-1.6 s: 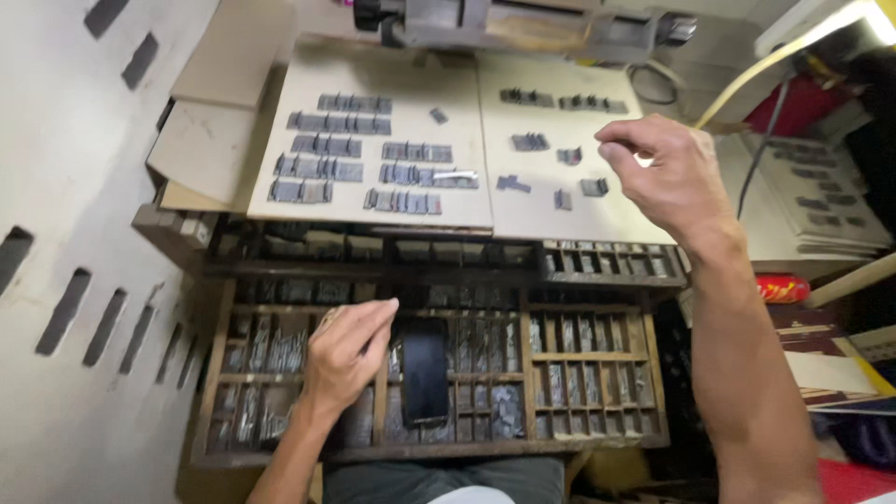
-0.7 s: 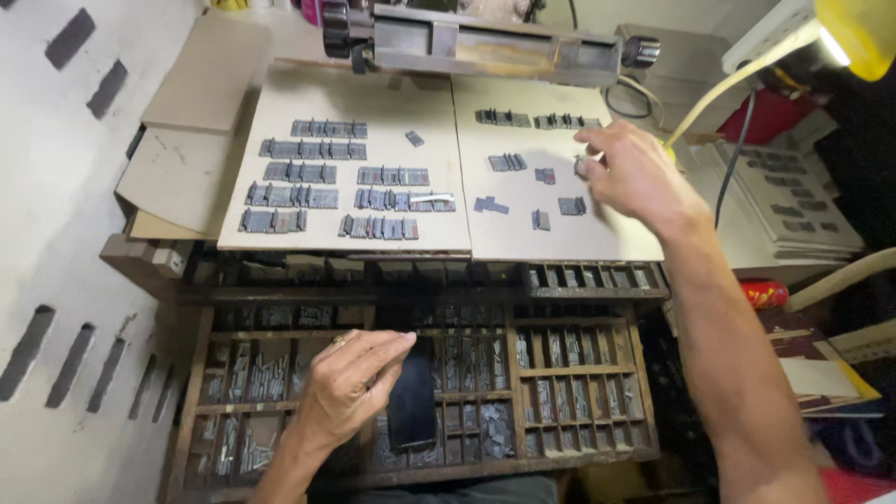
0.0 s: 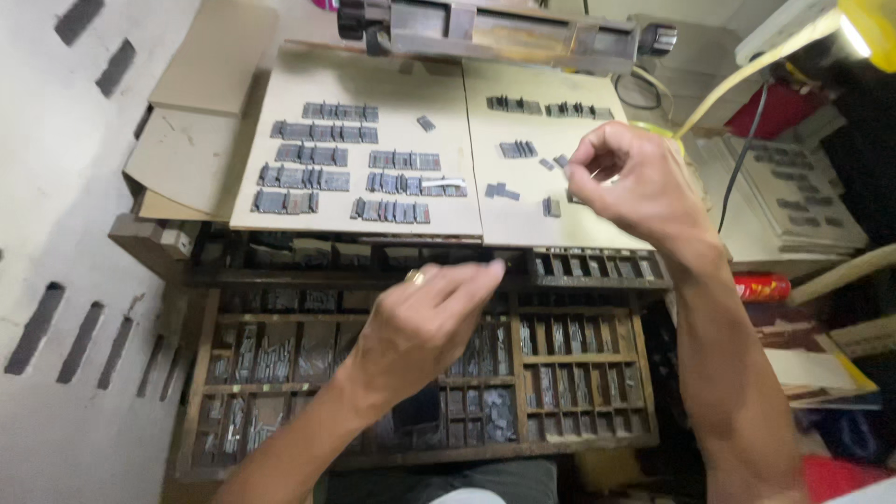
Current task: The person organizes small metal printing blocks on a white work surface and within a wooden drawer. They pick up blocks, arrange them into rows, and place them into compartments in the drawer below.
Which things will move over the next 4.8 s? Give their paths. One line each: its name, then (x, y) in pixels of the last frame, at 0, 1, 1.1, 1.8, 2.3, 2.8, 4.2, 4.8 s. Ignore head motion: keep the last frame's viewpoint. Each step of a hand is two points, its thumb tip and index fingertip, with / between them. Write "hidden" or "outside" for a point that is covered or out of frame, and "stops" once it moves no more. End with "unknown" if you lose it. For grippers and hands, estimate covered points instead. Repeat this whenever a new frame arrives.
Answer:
small bunch of metal type: (566, 167) (491, 393) (493, 394) (486, 396) (488, 391) (498, 386) (483, 392) (482, 397)
left hand: (483, 292)/(498, 271) (490, 395)/(494, 381) (490, 398)/(494, 385) (487, 404)/(491, 393) (491, 399)/(493, 384) (495, 392)/(501, 381) (487, 398)/(490, 387) (484, 401)/(489, 395)
right hand: (574, 185)/(571, 186) (493, 401)/(497, 383) (495, 402)/(499, 387) (515, 405)/(518, 401) (540, 390)/(542, 383) (602, 339)/(604, 330) (529, 400)/(530, 396) (539, 330)/(538, 326)

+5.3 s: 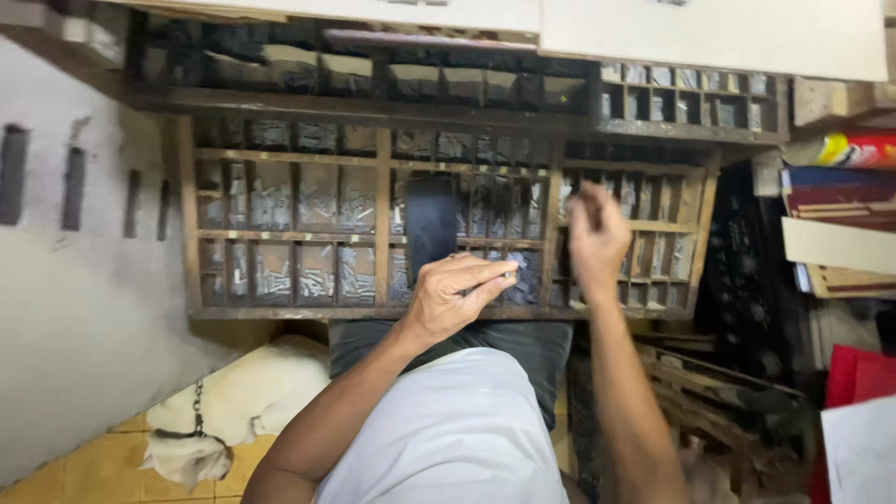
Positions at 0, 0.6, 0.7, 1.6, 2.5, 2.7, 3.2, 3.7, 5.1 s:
small bunch of metal type: (510, 273) (515, 276) (518, 279) (517, 284) (519, 283) (523, 280) (516, 275) (468, 288) outside
left hand: (511, 276)/(517, 266) (514, 281)/(521, 272) (516, 281)/(523, 273) (513, 286)/(520, 278) (511, 288)/(521, 276) (513, 286)/(523, 273) (511, 280)/(520, 266) (460, 284)/(463, 273) (364, 254)/(362, 229)
right hand: (577, 204)/(582, 187) (561, 278)/(585, 260) (558, 282)/(576, 266) (595, 294)/(598, 286) (585, 257)/(583, 257) (661, 220)/(664, 213) (525, 284)/(523, 274) (485, 297)/(485, 281) (841, 331)/(791, 323)

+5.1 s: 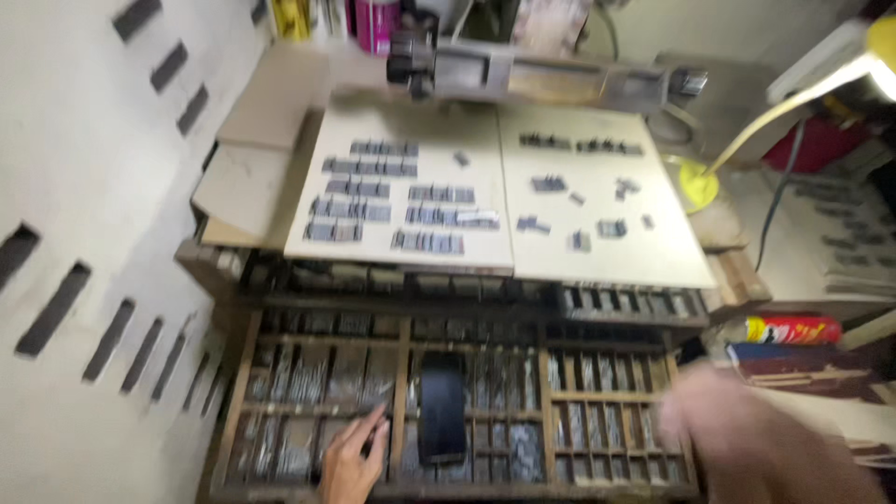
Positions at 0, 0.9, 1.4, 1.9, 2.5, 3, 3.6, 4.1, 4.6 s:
small bunch of metal type: (629, 185) (629, 185) (626, 188) (623, 189) (640, 185) (528, 415) (529, 410) (527, 414) (527, 423)
left hand: (383, 432)/(383, 408) (383, 412)/(382, 393) (413, 413)/(414, 393) (418, 417)/(420, 398) (439, 415)/(442, 391) (509, 427)/(522, 410) (527, 414)/(532, 402) (523, 414)/(531, 403) (518, 419)/(521, 421)
right hand: (679, 416)/(671, 423) (660, 190)/(648, 183) (635, 193)/(626, 199) (628, 192)/(628, 194) (644, 197)/(645, 197) (522, 432)/(527, 430) (526, 419)/(529, 406) (526, 424)/(529, 408) (527, 428)/(526, 426)

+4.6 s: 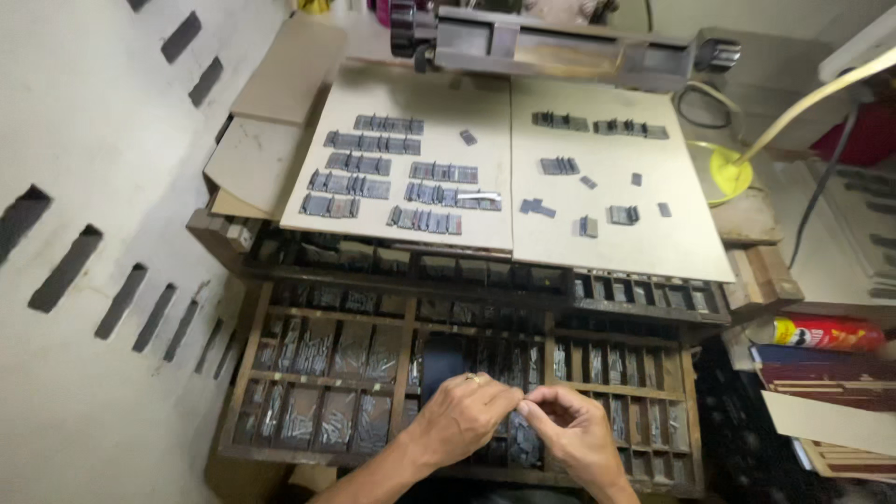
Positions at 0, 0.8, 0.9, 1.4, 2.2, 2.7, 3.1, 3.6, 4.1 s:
small bunch of metal type: (521, 402) hidden hidden hidden (657, 148) stops
short row of metal type: (560, 165) (560, 165) (560, 165) (557, 167) (556, 167) (564, 168) (567, 168) (574, 171) (607, 175)
flat gray metal spacer: (588, 182) (588, 182) (588, 182) (588, 182) (588, 182) (588, 182) (588, 182) (604, 183) (620, 184)
flat gray metal spacer: (636, 179) (636, 179) (636, 179) hidden hidden (635, 180) (613, 177) hidden hidden
left hand: (511, 397)/(515, 399) (476, 406)/(480, 371) (475, 407)/(479, 372) (475, 412)/(481, 377) (491, 233)/(503, 210) (545, 173)/(545, 166) (554, 171)/(554, 167) (567, 167)/(566, 163) (593, 175)/(592, 181)
right hand: (523, 407)/(522, 405) (664, 154)/(659, 153) (659, 155)/(655, 157) (573, 170)/(563, 160) (568, 176)/(553, 165) (644, 181)/(630, 173) (624, 181)/(610, 169) (585, 188)/(580, 187) (638, 181)/(630, 181)

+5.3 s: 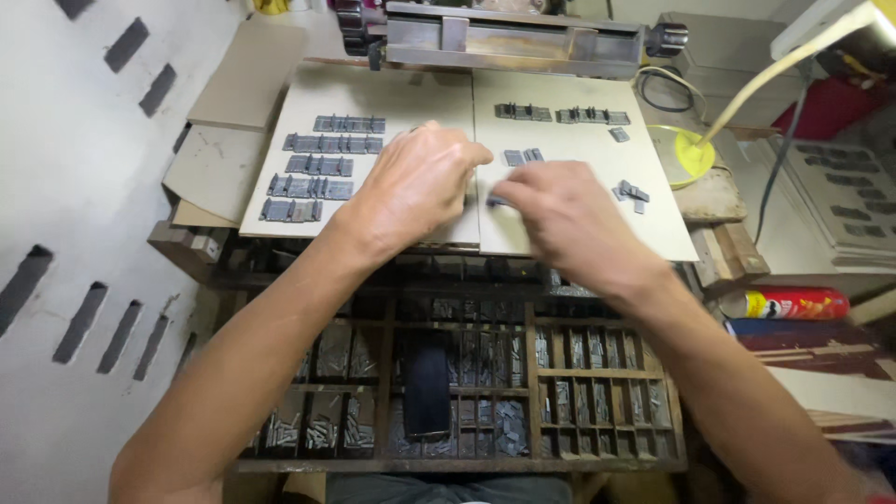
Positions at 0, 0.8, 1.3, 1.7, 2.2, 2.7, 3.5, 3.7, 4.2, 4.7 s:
short row of metal type: (531, 155) (531, 155) (531, 155) (531, 155) (531, 153) (538, 156) (537, 160) (537, 160) (533, 173) (477, 413)
cluster of flat metal spacers: (497, 199) (630, 191) (627, 192) hidden hidden hidden hidden hidden hidden (638, 197)
left hand: (453, 172)/(481, 180) (487, 225)/(494, 229) (511, 240)/(508, 233) (503, 241)/(498, 233) (477, 255)/(479, 242) (487, 250)/(491, 237) (485, 252)/(488, 237) (483, 252)/(486, 236) (476, 227)/(495, 213) (457, 423)/(473, 414)
right hand: (525, 208)/(496, 199) (567, 266)/(538, 259) (655, 196)/(626, 181) (561, 166)/(546, 145) (540, 163)/(528, 150) (545, 171)/(543, 160) (546, 174)/(544, 169) (546, 168)/(545, 165) (547, 188)/(544, 179) (476, 430)/(477, 395)

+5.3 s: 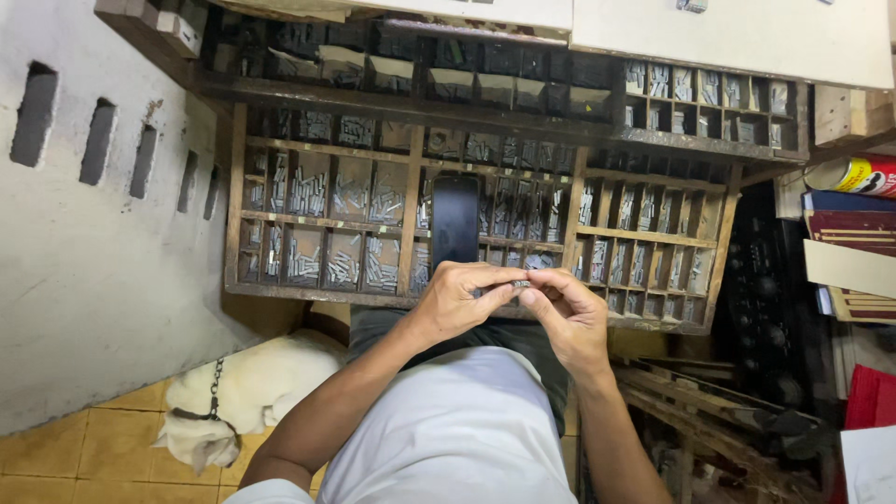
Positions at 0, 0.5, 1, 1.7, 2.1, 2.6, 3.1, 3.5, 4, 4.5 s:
short row of metal type: (521, 284) (510, 287) (490, 263) (504, 267) (505, 274) (478, 269) (477, 271) (488, 270) stops
single metal type piece: hidden hidden hidden hidden hidden (549, 275) (684, 208) (687, 216) (694, 232) (693, 239)
left hand: (514, 285)/(527, 274) (504, 286)/(518, 272) (485, 267)/(490, 247) (500, 265)/(512, 250) (502, 275)/(514, 262) (481, 278)/(486, 265) (479, 280)/(481, 269) (491, 281)/(493, 267) stops
right hand: (522, 293)/(527, 273) (515, 290)/(519, 275) (494, 282)/(493, 243) (512, 280)/(519, 262) (510, 281)/(517, 266) (552, 277)/(556, 271) (681, 214)/(685, 209) (687, 220)/(691, 215) (688, 240)/(707, 230) (688, 245)/(720, 235)

